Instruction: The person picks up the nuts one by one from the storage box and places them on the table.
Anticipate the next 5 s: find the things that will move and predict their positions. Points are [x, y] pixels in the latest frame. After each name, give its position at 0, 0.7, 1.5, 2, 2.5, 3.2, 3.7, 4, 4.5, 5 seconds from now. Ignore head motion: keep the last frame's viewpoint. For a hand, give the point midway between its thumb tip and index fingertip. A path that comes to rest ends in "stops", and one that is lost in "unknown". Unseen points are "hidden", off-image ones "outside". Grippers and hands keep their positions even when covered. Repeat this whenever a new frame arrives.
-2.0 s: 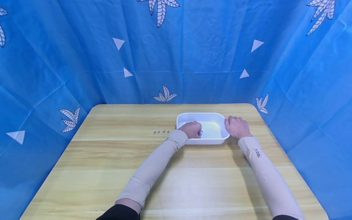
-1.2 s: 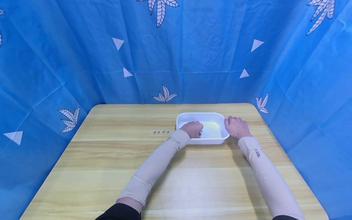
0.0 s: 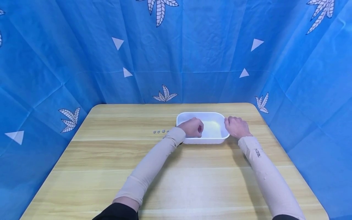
small metal nut: hidden [199, 130] [194, 128] [187, 126] [179, 125] [165, 128] [156, 134] [154, 136] stops
left hand: [199, 134] [197, 132] [193, 129] [185, 127] [177, 127] [163, 129] [153, 135] [152, 136] stops

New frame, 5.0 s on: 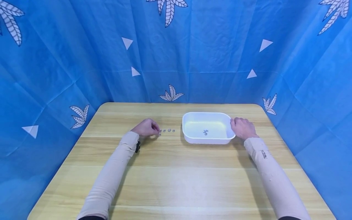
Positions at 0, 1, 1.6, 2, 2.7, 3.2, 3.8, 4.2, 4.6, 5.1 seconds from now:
left hand: [157, 134] [178, 120] [193, 127] [198, 131] [202, 133] stops

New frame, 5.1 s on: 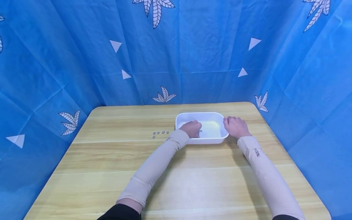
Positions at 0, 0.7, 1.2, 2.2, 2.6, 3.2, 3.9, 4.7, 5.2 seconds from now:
small metal nut: hidden hidden hidden [195, 129] [190, 128] [181, 125] [171, 125] [159, 131] [156, 136]
left hand: [196, 134] [195, 135] [195, 134] [192, 131] [187, 129] [178, 127] [168, 127] [156, 132] [154, 136]

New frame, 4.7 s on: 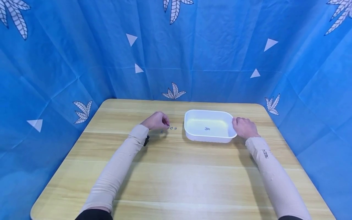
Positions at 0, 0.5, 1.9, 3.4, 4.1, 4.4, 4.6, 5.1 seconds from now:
left hand: [166, 128] [163, 132] [165, 126] [199, 126] [206, 131] [206, 131] [205, 130] [204, 129]

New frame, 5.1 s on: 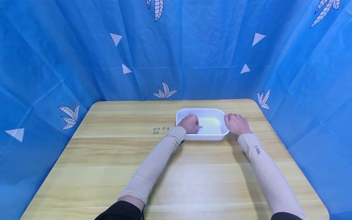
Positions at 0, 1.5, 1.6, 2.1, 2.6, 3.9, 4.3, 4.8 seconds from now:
small metal nut: hidden hidden hidden hidden [199, 129] [194, 124] [188, 124] [181, 123]
left hand: [196, 128] [194, 130] [193, 130] [196, 130] [198, 129] [192, 126] [187, 125] [179, 124]

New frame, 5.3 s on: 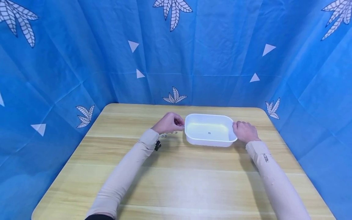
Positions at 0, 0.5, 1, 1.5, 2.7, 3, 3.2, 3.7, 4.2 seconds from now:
small metal nut: [184, 127] [176, 131] [171, 135] [169, 136] [169, 136] [169, 136] [169, 136] hidden hidden
left hand: [182, 128] [174, 131] [169, 135] [168, 137] [171, 126] [176, 124] [180, 123] [191, 125] [200, 132]

